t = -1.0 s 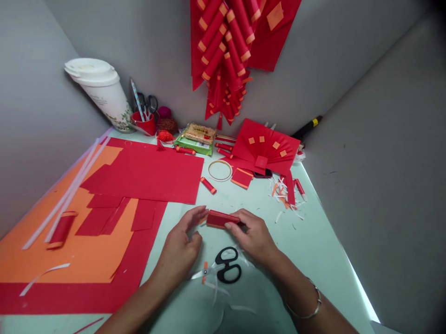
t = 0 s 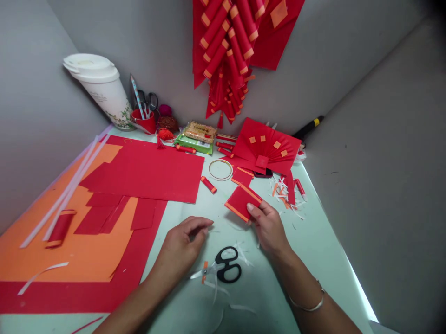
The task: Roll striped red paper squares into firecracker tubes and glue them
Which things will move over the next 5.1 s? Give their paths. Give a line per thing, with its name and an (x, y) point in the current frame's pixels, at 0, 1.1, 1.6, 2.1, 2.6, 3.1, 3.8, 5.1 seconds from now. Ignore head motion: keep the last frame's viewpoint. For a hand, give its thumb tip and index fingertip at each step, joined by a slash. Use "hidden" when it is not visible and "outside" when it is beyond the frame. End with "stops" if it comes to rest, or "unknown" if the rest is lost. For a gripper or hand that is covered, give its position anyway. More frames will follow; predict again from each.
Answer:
stack of orange-striped red paper squares: (243, 202) (187, 206) (184, 206) (185, 206) (186, 208) (193, 214) (188, 210) (197, 213)
black-handled scissors: (219, 267) (219, 267) (219, 267) (217, 268) (243, 256) (196, 241) stops
bunch of white and orange paper scraps: (217, 288) (217, 288) (217, 288) (217, 288) (217, 288) (220, 291) (281, 202) hidden
left hand: (209, 229)/(214, 226) (189, 206)/(185, 209) (188, 206)/(184, 207) (188, 205)/(182, 209) (187, 207)/(183, 208) (194, 211)/(194, 209) (189, 207)/(186, 207) (199, 210)/(197, 210)
right hand: (248, 204)/(243, 204) (213, 226)/(211, 231) (225, 229)/(221, 228) (238, 273)/(226, 273) (252, 276)/(244, 255) (216, 312)/(214, 286) (265, 222)/(258, 213) (283, 231)/(281, 237)

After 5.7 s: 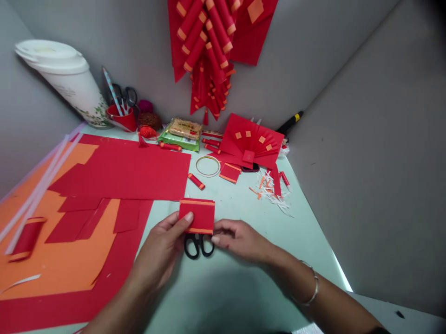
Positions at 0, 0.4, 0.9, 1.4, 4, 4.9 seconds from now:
stack of orange-striped red paper squares: (197, 216) (196, 219) (197, 224) (197, 230) (212, 226) hidden
black-handled scissors: (199, 241) (204, 247) (239, 208) (240, 201) (237, 205) (237, 205)
left hand: (199, 212)/(201, 208) (198, 216)/(200, 210) (199, 217)/(199, 213) (196, 219)/(198, 208) (187, 252)/(177, 227) unknown
right hand: (213, 239)/(207, 233) (203, 241)/(203, 236) (238, 203)/(240, 206) (241, 202)/(237, 200) (217, 232)/(216, 222) (237, 175)/(239, 168)

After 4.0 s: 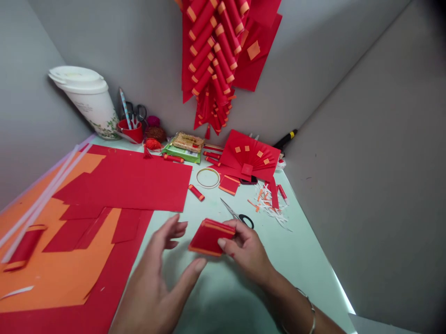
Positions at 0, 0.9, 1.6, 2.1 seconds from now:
stack of orange-striped red paper squares: (212, 238) hidden (192, 240) (196, 246)
orange-striped red paper square: (229, 184) (234, 181) (195, 243) hidden
right hand: (216, 244)/(216, 234) (236, 188)/(238, 181) (206, 228)/(206, 212) (229, 182)/(224, 182)

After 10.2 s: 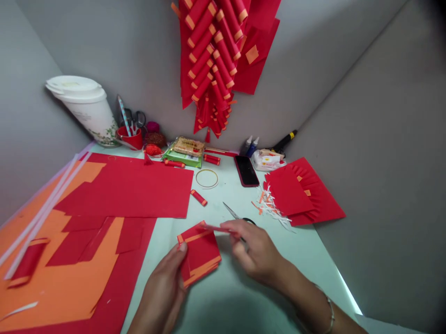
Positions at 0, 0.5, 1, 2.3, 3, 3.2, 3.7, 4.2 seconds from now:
stack of orange-striped red paper squares: (199, 253) (201, 255) (208, 261) (204, 267) (207, 265) (207, 264) stops
small bunch of striped red squares with white tape backing: (217, 229) (199, 239) hidden hidden hidden hidden hidden hidden
left hand: (193, 241)/(199, 232) (204, 251)/(203, 234) (211, 271)/(209, 245) (205, 278)/(205, 240) (200, 252)/(206, 245) (195, 249)/(203, 244) (201, 254)/(206, 251) (202, 254)/(206, 247)
right hand: (233, 241)/(219, 229) (216, 267)/(218, 224) (220, 264)/(214, 236) (216, 258)/(209, 262) (213, 258)/(205, 259) (212, 261)/(207, 255) (218, 259)/(213, 258) (225, 245)/(224, 250)

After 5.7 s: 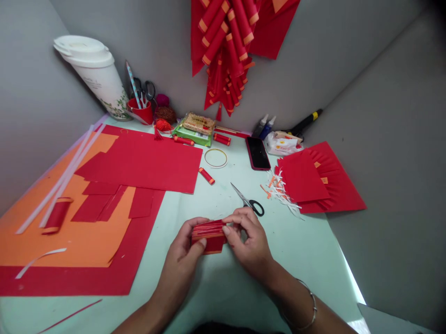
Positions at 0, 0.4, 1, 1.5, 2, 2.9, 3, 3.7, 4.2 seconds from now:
stack of orange-striped red paper squares: (209, 235) (209, 234) (206, 234) (208, 234) (214, 237) (209, 239) (209, 238) (211, 241) (212, 245)
left hand: (206, 234)/(206, 223) (205, 237)/(204, 224) (205, 234)/(206, 222) (206, 233)/(204, 217) (203, 221)/(223, 225) (204, 223)/(218, 226) (204, 222)/(219, 226) (207, 225)/(223, 237) (218, 239)/(222, 246)
right hand: (226, 228)/(222, 224) (220, 241)/(213, 224) (218, 236)/(208, 232) (215, 238)/(206, 234) (222, 232)/(220, 230) (215, 251)/(212, 214) (207, 277)/(210, 213) (203, 277)/(208, 217) (201, 272)/(205, 224)

